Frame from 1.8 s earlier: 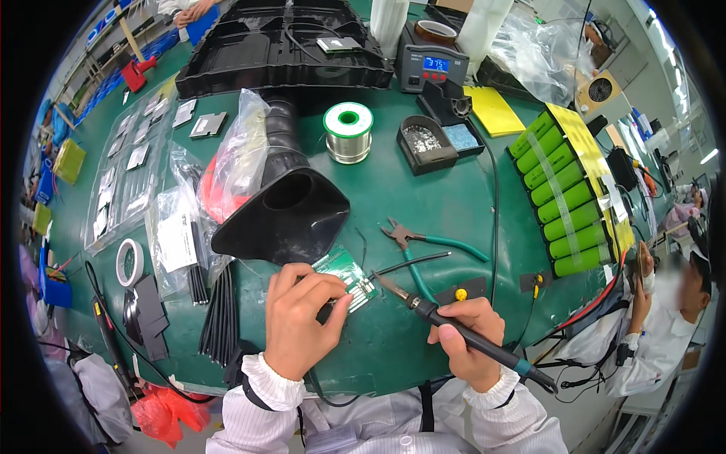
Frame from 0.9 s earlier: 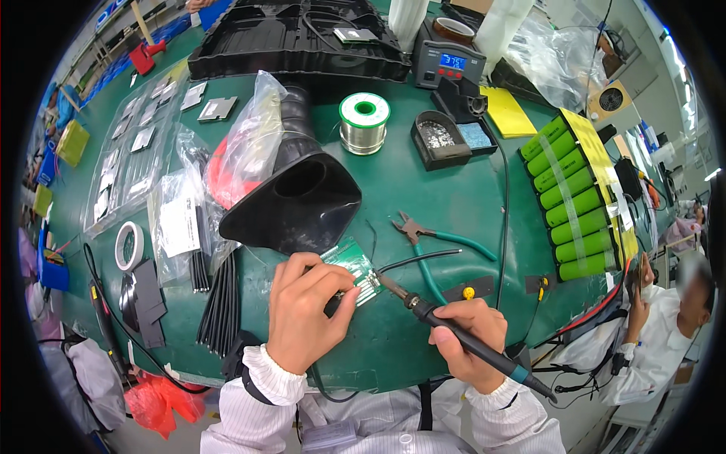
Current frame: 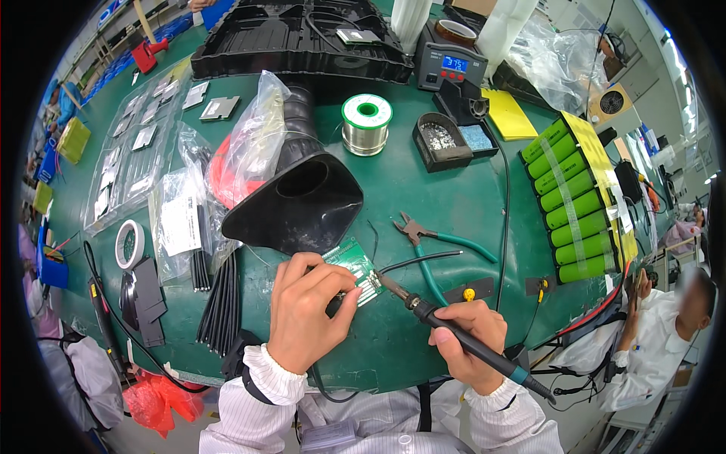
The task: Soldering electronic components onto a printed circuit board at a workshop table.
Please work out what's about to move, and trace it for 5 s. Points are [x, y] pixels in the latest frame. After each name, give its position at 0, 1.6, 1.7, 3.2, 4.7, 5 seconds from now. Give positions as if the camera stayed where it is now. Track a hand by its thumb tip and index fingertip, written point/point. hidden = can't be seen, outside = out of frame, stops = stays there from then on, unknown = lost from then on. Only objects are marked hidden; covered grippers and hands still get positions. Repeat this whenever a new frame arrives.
black and teal soldering iron: [467, 340] [539, 124] [531, 128] [520, 132] stops
green circuit board with metal plate and black leads: [352, 272] [355, 278] [351, 276] [307, 286] hidden [336, 279]
left hand: [353, 292]/[348, 291] [340, 289]/[335, 287] [338, 288]/[333, 287] [265, 313]/[261, 297] [270, 288]/[265, 278] [311, 305]/[300, 295]
right hand: [432, 329]/[443, 312] [487, 114]/[490, 110] [476, 112]/[477, 108] [361, 257]/[363, 251] [334, 287]/[327, 263] [372, 261]/[376, 252]

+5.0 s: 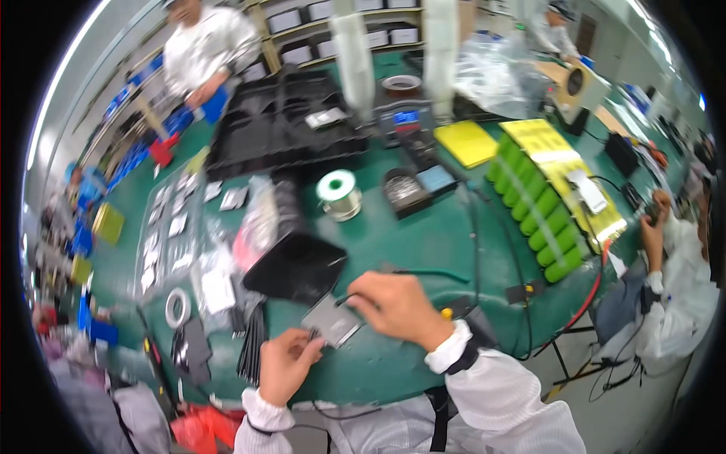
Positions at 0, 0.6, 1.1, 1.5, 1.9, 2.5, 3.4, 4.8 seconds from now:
green circuit board with metal plate and black leads: [332, 320] [330, 321] [316, 307] [330, 308] [307, 282] [324, 289] [315, 289] [279, 283]
left hand: [320, 344]/[312, 338] [312, 334]/[312, 334] [296, 328]/[298, 333] [286, 343]/[290, 349] [251, 322]/[265, 315] [323, 318]/[320, 311] [284, 298]/[303, 316] [247, 297]/[259, 307]
right hand: [353, 302]/[355, 295] [353, 300]/[359, 295] [354, 289]/[357, 283] [360, 283]/[364, 279] [359, 276]/[351, 277] [364, 279]/[355, 288] [353, 273]/[350, 276] [334, 296]/[329, 263]

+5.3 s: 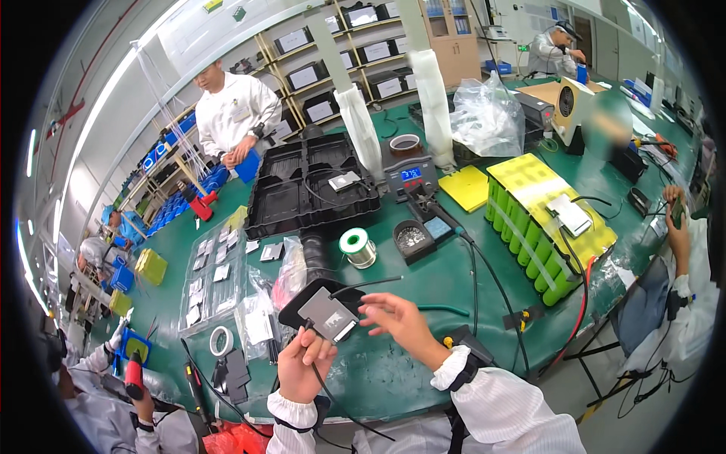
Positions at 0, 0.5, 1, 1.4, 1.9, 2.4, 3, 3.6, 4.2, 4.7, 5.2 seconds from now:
green circuit board with metal plate and black leads: [328, 314] [343, 320] [348, 327] [347, 328] [351, 340] [392, 399] [416, 413] [388, 420] [380, 429] [368, 426] [292, 389]
left hand: [297, 326]/[301, 343] [312, 333]/[321, 355] [320, 348]/[337, 364] [320, 348]/[339, 361] [327, 364]/[341, 369] [380, 432]/[374, 427] [390, 444]/[384, 437] [375, 430]/[391, 429] [366, 438]/[377, 446] [339, 435]/[350, 440] [278, 411]/[292, 405]
right hand: [368, 311]/[363, 299] [360, 331]/[355, 328] [362, 334]/[355, 326] [365, 337]/[360, 329] [369, 356]/[362, 349] [387, 396]/[375, 384] [410, 391]/[403, 383] [392, 404]/[370, 400] [386, 411]/[367, 411] [410, 425]/[397, 404] [462, 394]/[473, 378]

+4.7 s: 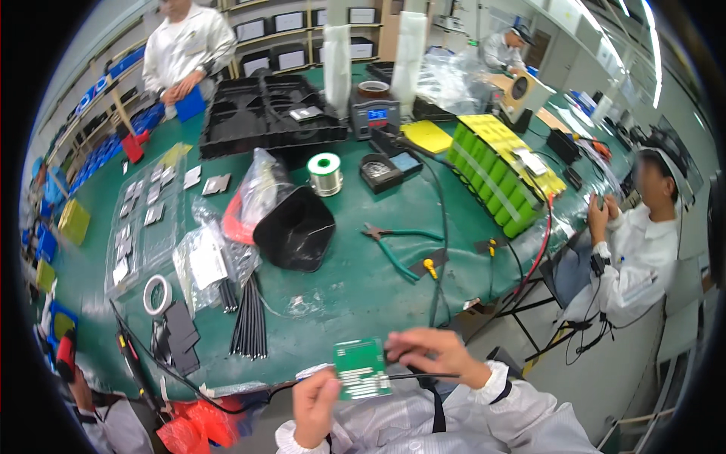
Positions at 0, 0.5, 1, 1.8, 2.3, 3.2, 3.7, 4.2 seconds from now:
green circuit board with metal plate and black leads: [362, 369] [279, 328] [308, 311] [344, 269] [355, 294] [347, 262] [345, 271] [343, 273]
left hand: [336, 385]/[344, 391] [266, 362]/[279, 352] [273, 346]/[290, 326] [375, 320]/[351, 287] [358, 336]/[353, 258] [367, 300]/[322, 231] [340, 305]/[334, 250] [341, 308]/[329, 249]
right hand: [403, 360]/[389, 337] [432, 331]/[439, 315] [450, 331]/[461, 308] [388, 299]/[373, 292] [395, 280]/[378, 282] [391, 229]/[366, 233] [421, 243]/[414, 233] [403, 271]/[396, 245]

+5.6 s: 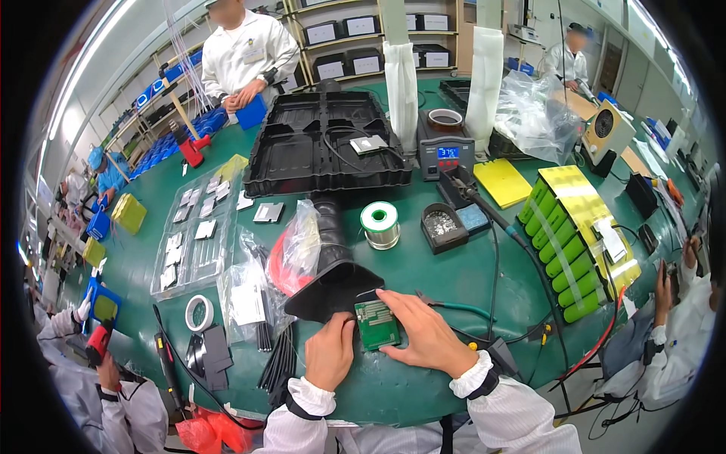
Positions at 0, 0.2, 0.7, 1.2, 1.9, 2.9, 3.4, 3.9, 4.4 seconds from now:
green circuit board with metal plate and black leads: [377, 323] [377, 323] [379, 317] [377, 321] [359, 321] [360, 321] [367, 320] stops
short black battery pack wire: [625, 228] [625, 228] [625, 228] [625, 228] [625, 228] [625, 228] [613, 228] [613, 238] [617, 248]
left hand: [351, 324]/[349, 319] [349, 325]/[347, 322] [342, 322]/[340, 321] [342, 327]/[342, 323] [345, 331]/[334, 319] [344, 332]/[335, 333] [350, 333]/[341, 335] [357, 336]/[347, 336] [355, 336]/[347, 333]
right hand: [385, 348]/[381, 291] [385, 348]/[383, 289] [387, 344]/[389, 282] [386, 349]/[384, 288] [369, 345]/[365, 289] [499, 348]/[504, 324] [615, 236]/[614, 233] [619, 255]/[614, 242] [628, 281]/[624, 267]

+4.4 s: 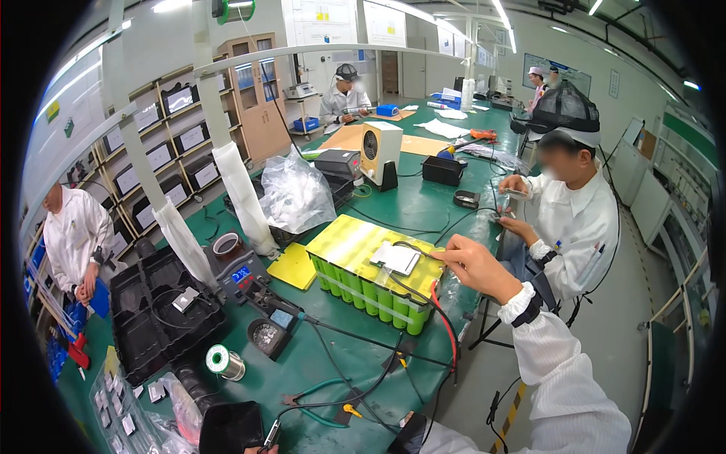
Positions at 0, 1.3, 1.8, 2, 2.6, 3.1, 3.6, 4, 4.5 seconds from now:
green circuit board with metal plate and black leads: [271, 435] [268, 432] [259, 429] [257, 429] [259, 431] stops
right hand: [448, 262]/[435, 257] [426, 252]/[432, 255] stops

